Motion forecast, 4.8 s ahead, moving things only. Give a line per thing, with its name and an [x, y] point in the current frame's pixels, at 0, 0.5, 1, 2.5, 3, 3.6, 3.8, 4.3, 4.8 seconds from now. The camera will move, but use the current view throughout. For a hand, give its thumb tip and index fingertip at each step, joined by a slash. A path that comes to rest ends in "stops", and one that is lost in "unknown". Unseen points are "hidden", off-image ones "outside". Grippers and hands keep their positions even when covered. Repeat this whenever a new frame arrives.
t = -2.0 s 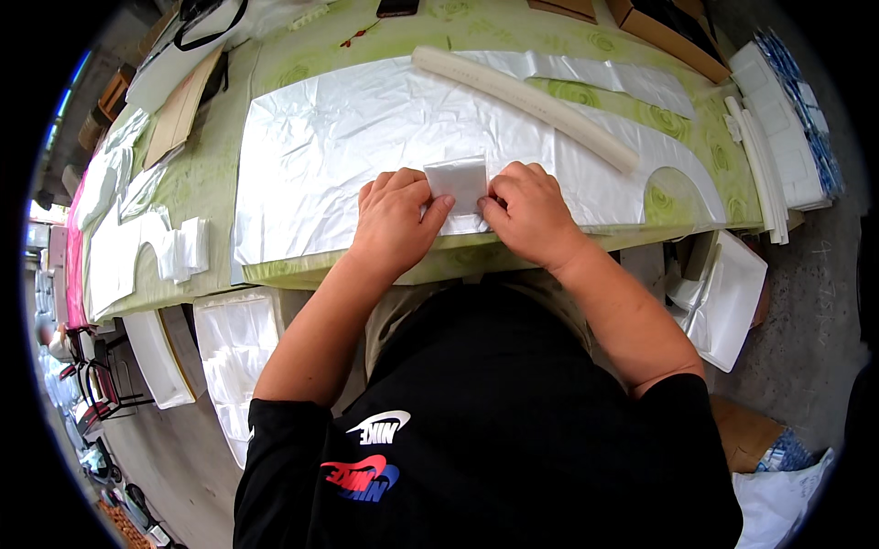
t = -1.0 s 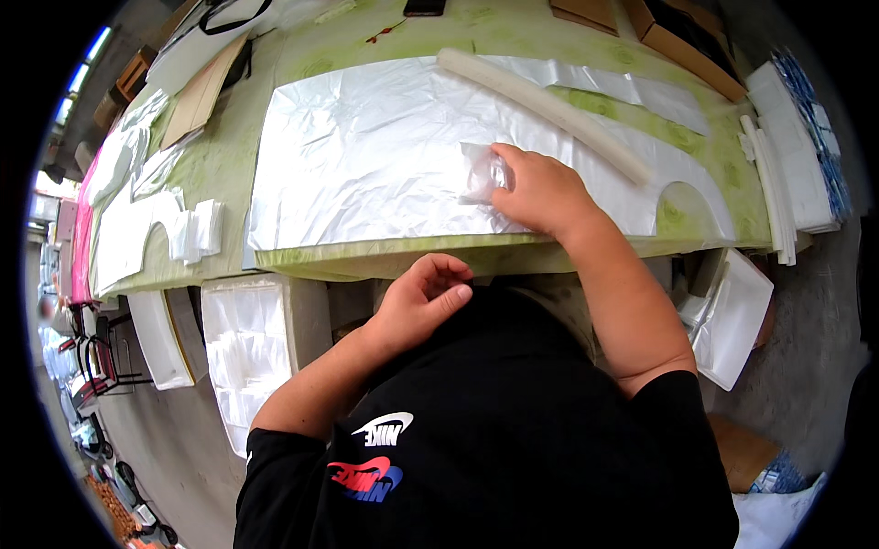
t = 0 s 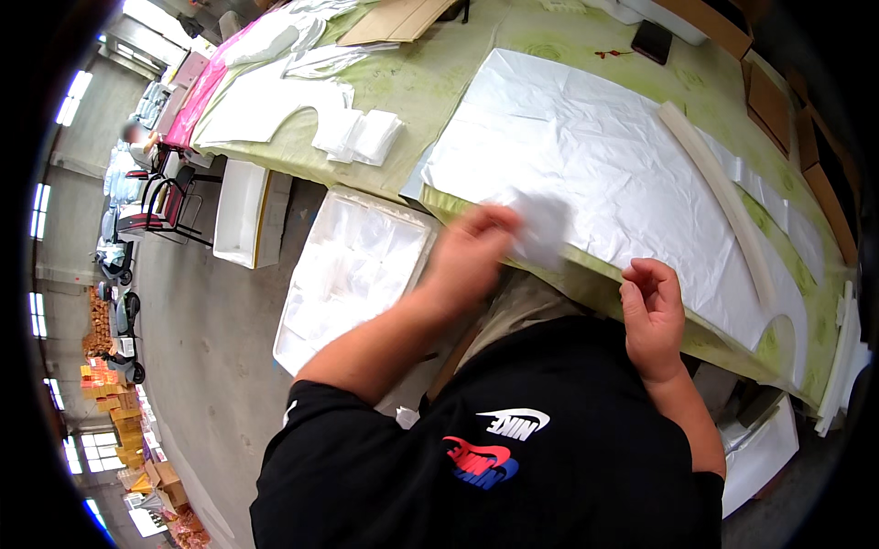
small folded white plastic bag: [537, 226] [355, 131] hidden hidden hidden hidden hidden hidden hidden
long cream-colored tube: [725, 195] [725, 195] [725, 195] [725, 195] [725, 195] [725, 195] [725, 195] [705, 251] [674, 233]
white plastic T-shirt bag: [611, 176] [611, 176] [611, 176] [670, 210] [670, 218] [655, 203] [648, 205] [630, 188] [635, 179]
left hand: [504, 233]/[509, 219] [357, 132]/[358, 119] [394, 147]/[389, 126] [736, 306]/[734, 292] [766, 294]/[759, 284] [610, 125]/[603, 116] [586, 142]/[586, 100] [673, 268]/[700, 223] [687, 253]/[689, 232]
right hand: [624, 288]/[631, 264] [612, 294]/[614, 279] [730, 283]/[744, 265] [700, 370]/[716, 350] [774, 295]/[798, 272] [765, 305]/[775, 290] [764, 303]/[774, 294] [678, 320]/[692, 293] [687, 288]/[704, 268]

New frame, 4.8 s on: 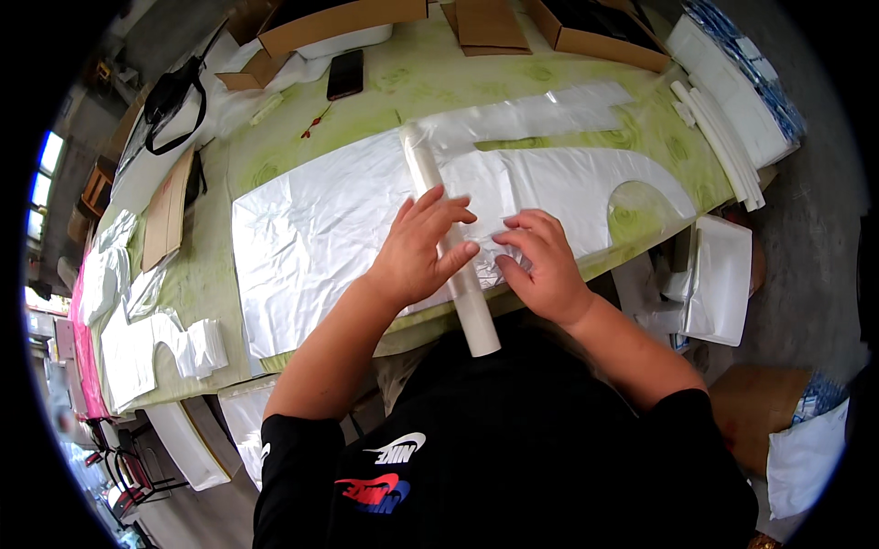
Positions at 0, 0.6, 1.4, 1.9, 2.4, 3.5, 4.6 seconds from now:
long cream-colored tube: [449, 236] [421, 243] [422, 244] [414, 246] [380, 255] [265, 265] [385, 238]
white plastic T-shirt bag: [391, 220] [443, 211] [431, 211] [384, 217] [361, 217] [268, 253] [384, 226]
left hand: [468, 244]/[462, 222] [433, 261]/[429, 239] [434, 260]/[432, 237] [415, 268]/[406, 250] [376, 258]/[388, 247] [288, 296]/[270, 264] [401, 216]/[350, 189]
right hand: [496, 265]/[495, 239] [563, 111]/[584, 103] [479, 173]/[483, 136] [429, 262]/[414, 221] [402, 324]/[388, 314] [587, 134]/[588, 115] [429, 328]/[414, 259]

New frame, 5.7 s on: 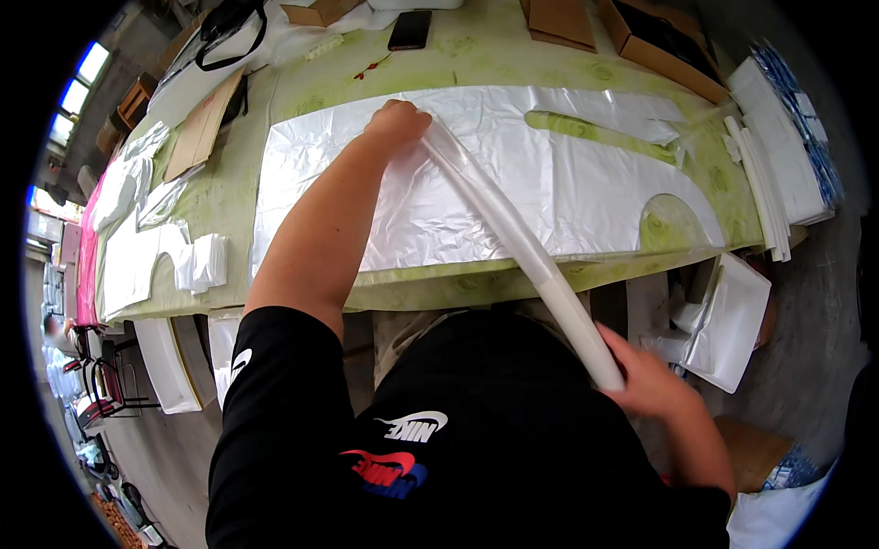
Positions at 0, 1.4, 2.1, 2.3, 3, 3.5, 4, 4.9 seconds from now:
long cream-colored tube: [522, 247] [573, 136] stops
white plastic T-shirt bag: [467, 176] [488, 228] [498, 252] [504, 243] [494, 205] [503, 255] [505, 210] [475, 299]
left hand: [420, 124]/[415, 120] [465, 276]/[493, 235] [475, 264]/[493, 219] [471, 257]/[485, 213] [508, 238]/[487, 173] [468, 272]/[503, 246] [481, 222]/[474, 176] [462, 284]/[475, 279]
right hand: [599, 396]/[597, 324] [562, 253]/[555, 208] [517, 259]/[498, 239] [512, 243]/[508, 237] [506, 205]/[510, 189] [538, 286]/[528, 254] [523, 227]/[533, 233] [496, 292]/[490, 258]

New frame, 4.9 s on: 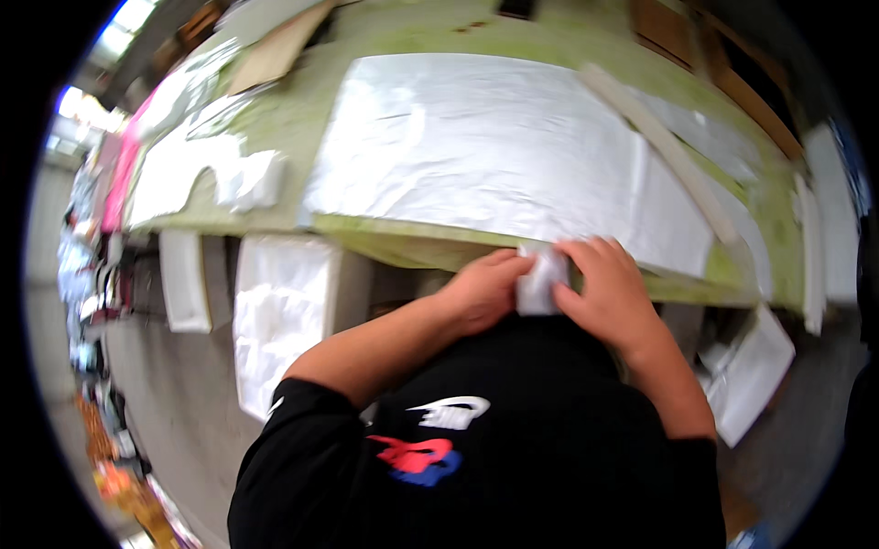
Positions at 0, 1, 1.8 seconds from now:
long cream-colored tube: [668, 148] [668, 148] [641, 195]
white plastic T-shirt bag: [541, 280] [235, 154] hidden
left hand: [531, 261]/[542, 260] [234, 161]/[223, 145] [562, 196]/[585, 163]
right hand: [566, 278]/[567, 242] [556, 292]/[549, 276] [627, 266]/[653, 220]

